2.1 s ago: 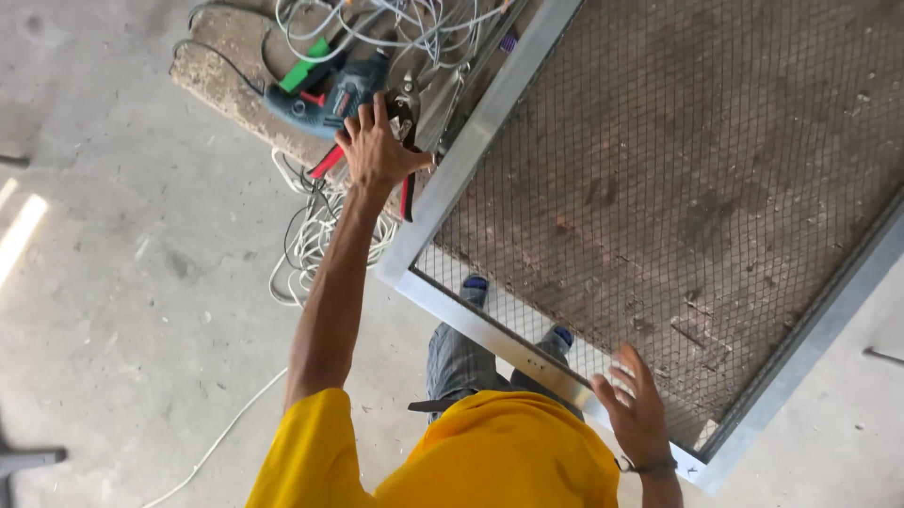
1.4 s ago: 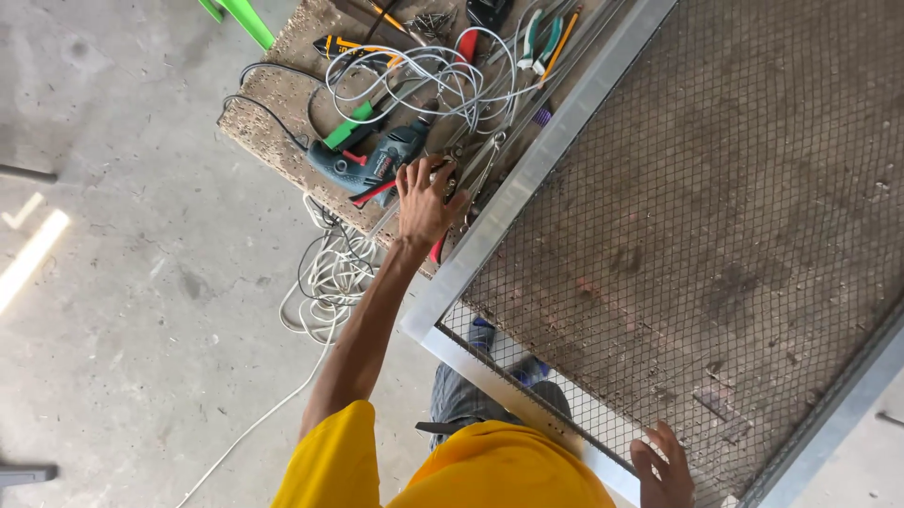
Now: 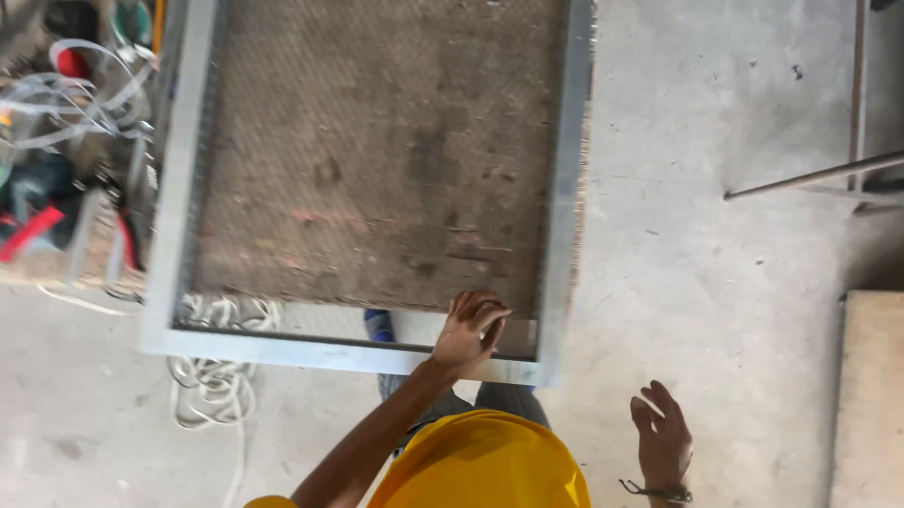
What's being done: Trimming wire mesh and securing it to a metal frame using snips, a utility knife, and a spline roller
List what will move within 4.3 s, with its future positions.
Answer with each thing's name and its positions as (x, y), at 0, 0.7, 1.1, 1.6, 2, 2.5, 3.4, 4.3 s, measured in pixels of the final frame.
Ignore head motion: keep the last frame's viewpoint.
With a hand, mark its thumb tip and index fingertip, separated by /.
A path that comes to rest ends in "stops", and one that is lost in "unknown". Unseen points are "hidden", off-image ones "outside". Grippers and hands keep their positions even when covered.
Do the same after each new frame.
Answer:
left hand: (501, 319)/(508, 313) (634, 261)/(642, 253) (618, 127)/(621, 104) (568, 67)/(535, 55) (533, 68)/(503, 84) (518, 101)/(495, 122) (533, 66)/(500, 78) (543, 64)/(512, 80)
right hand: (636, 403)/(654, 384) (757, 312)/(761, 290) (757, 182)/(760, 166) outside outside outside unknown

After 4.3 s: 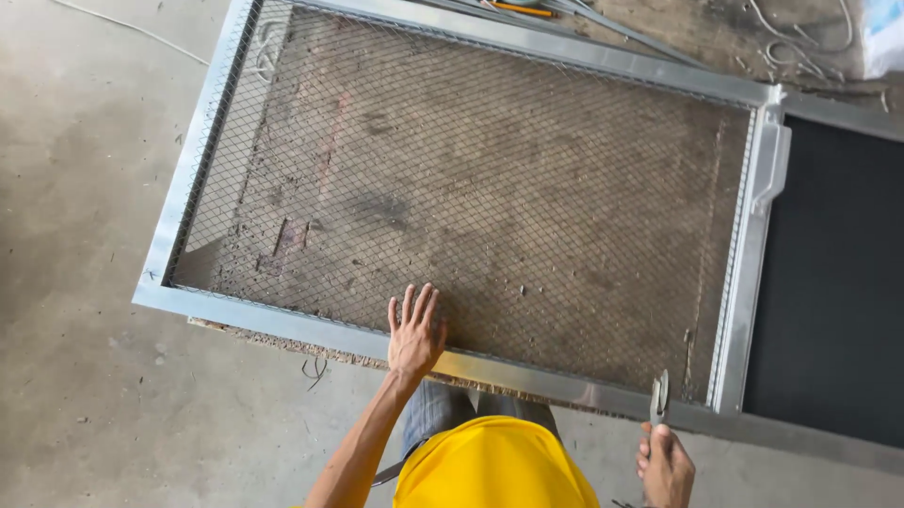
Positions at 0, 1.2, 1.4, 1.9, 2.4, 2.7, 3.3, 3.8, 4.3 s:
grey spline roller: (658, 409) (775, 395) (770, 399) (775, 406) (768, 411) (768, 417) (777, 405) (746, 404) (697, 408)
left hand: (446, 324)/(436, 293) (618, 408)/(627, 350) (625, 423)/(656, 362) (618, 421)/(628, 364) (613, 420)/(623, 361) (612, 419)/(621, 361) (613, 415)/(628, 360) (615, 417)/(625, 360) (605, 411)/(618, 361)
right hand: (664, 427)/(643, 432) (735, 404)/(727, 420) (728, 404)/(715, 410) (731, 406)/(719, 416) (743, 404)/(723, 404) (742, 404)/(728, 411) (760, 406)/(744, 391) (730, 401)/(713, 390) (686, 404)/(674, 388)

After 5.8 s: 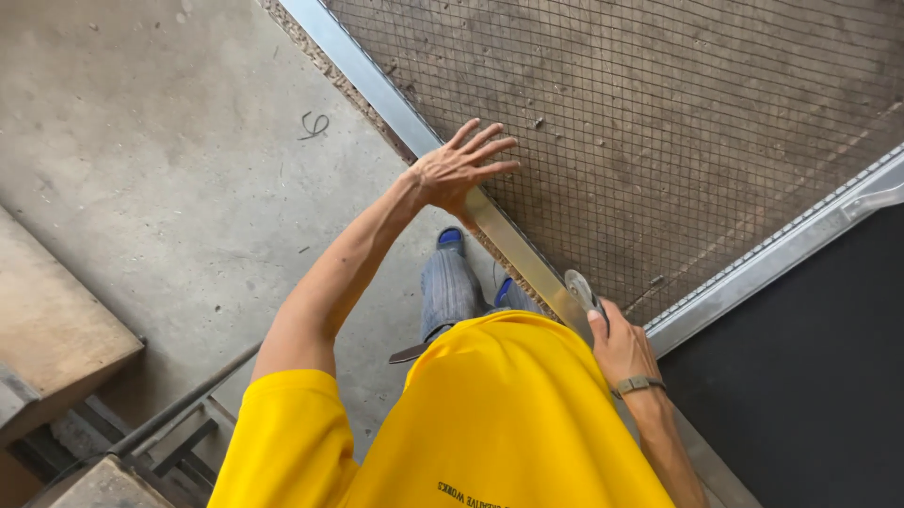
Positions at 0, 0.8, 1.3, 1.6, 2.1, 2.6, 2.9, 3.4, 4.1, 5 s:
grey spline roller: (588, 299) (541, 245) (523, 223) (524, 219) (506, 193) (470, 169) (453, 147) outside outside outside
left hand: (466, 235)/(520, 166) (467, 220)/(501, 162) (466, 223)/(495, 164) (465, 224)/(500, 165) (435, 91)/(441, 28) outside outside outside outside unknown
right hand: (595, 308)/(597, 299) (547, 259)/(551, 242) (530, 235)/(533, 220) (532, 234)/(534, 219) (513, 199)/(519, 189) (460, 163)/(484, 168) (442, 142)/(467, 149) (586, 1)/outside outside outside

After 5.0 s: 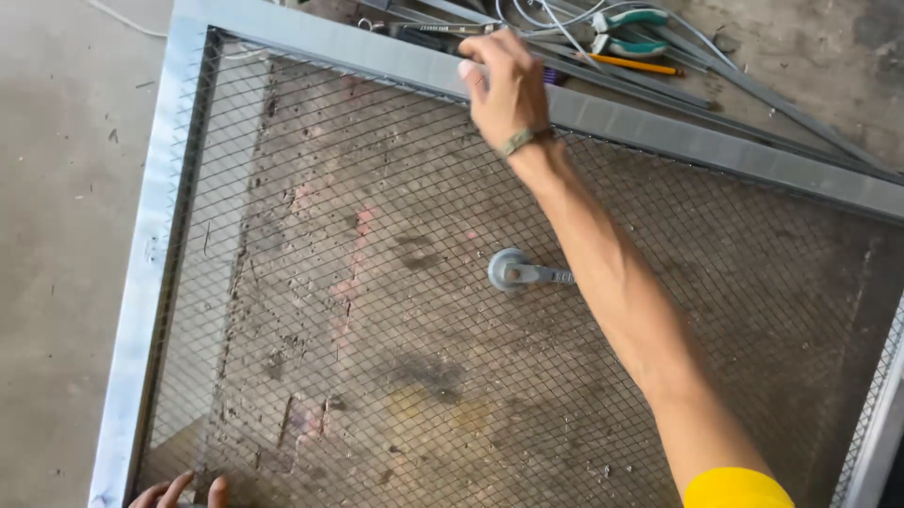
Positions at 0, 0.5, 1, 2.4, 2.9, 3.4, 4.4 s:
slim black-handled blade tool: (428, 38) (428, 38) (428, 38) hidden hidden hidden outside
right hand: (467, 67)/(466, 50) (646, 76)/(643, 56) (587, 135)/(587, 117) (425, 11)/outside unknown

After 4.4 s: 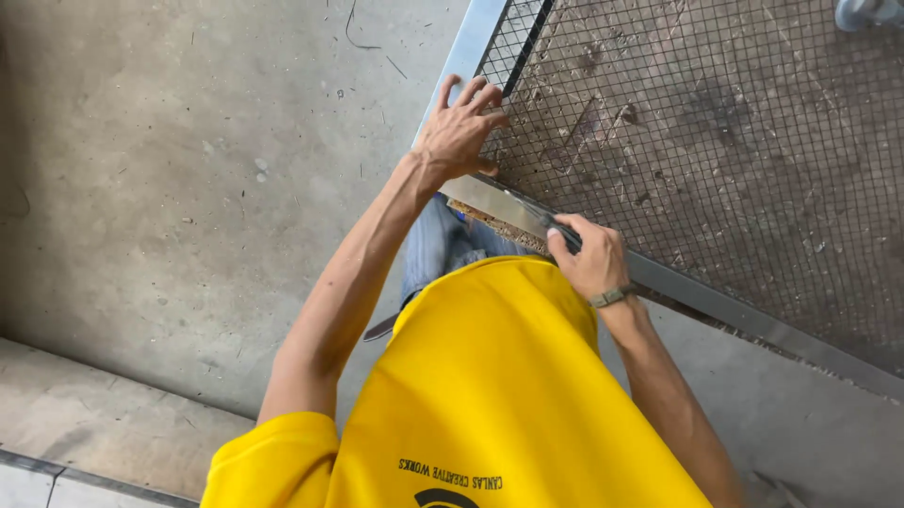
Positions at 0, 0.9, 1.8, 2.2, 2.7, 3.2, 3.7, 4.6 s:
slim black-handled blade tool: (554, 226) (541, 208) (543, 203) (520, 186) (521, 193) (499, 176) (505, 183) (491, 178)
left hand: (496, 179)/(509, 121) (500, 187)/(502, 115) (488, 186)/(514, 101) (489, 185)/(511, 99) (487, 175)/(504, 118) (485, 184)/(515, 105) (474, 172)/(506, 119) (467, 173)/(503, 118)
right hand: (554, 232)/(555, 220) (542, 220)/(538, 194) (547, 214)/(538, 189) (528, 198)/(525, 196) (525, 203)/(521, 190) (504, 190)/(509, 215) (512, 191)/(506, 174) (502, 189)/(498, 175)

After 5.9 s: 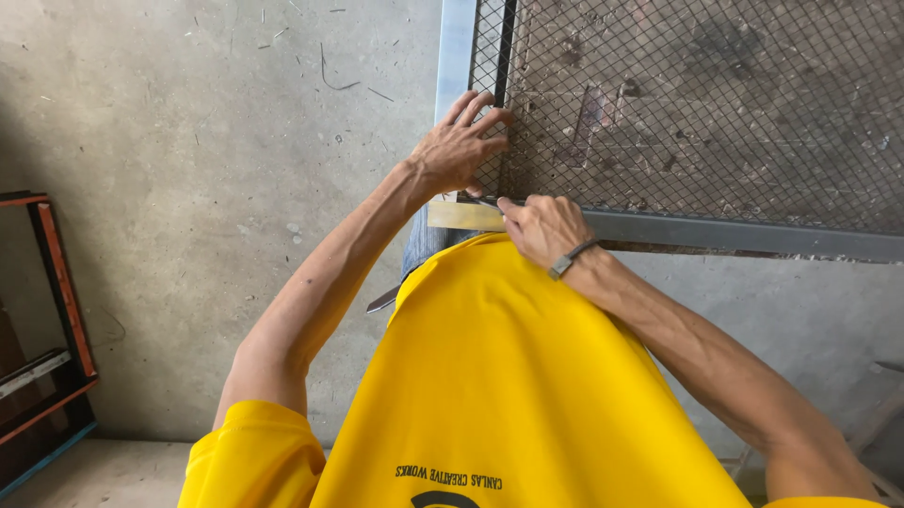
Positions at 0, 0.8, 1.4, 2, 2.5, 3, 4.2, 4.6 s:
slim black-handled blade tool: (493, 203) (502, 207) (500, 208) (489, 203) (498, 207) (509, 202) (616, 221) (587, 212)
left hand: (481, 202)/(511, 146) (477, 201)/(511, 148) (476, 201)/(511, 148) (465, 205)/(450, 147) (390, 181)/(377, 152) (465, 170)/(431, 83) (552, 199)/(544, 109) (550, 200)/(545, 109)
right hand: (510, 214)/(505, 198) (517, 215)/(507, 194) (513, 216)/(502, 196) (503, 218)/(501, 211) (509, 214)/(498, 201) (520, 206)/(514, 196) (619, 225)/(614, 211) (594, 214)/(588, 208)

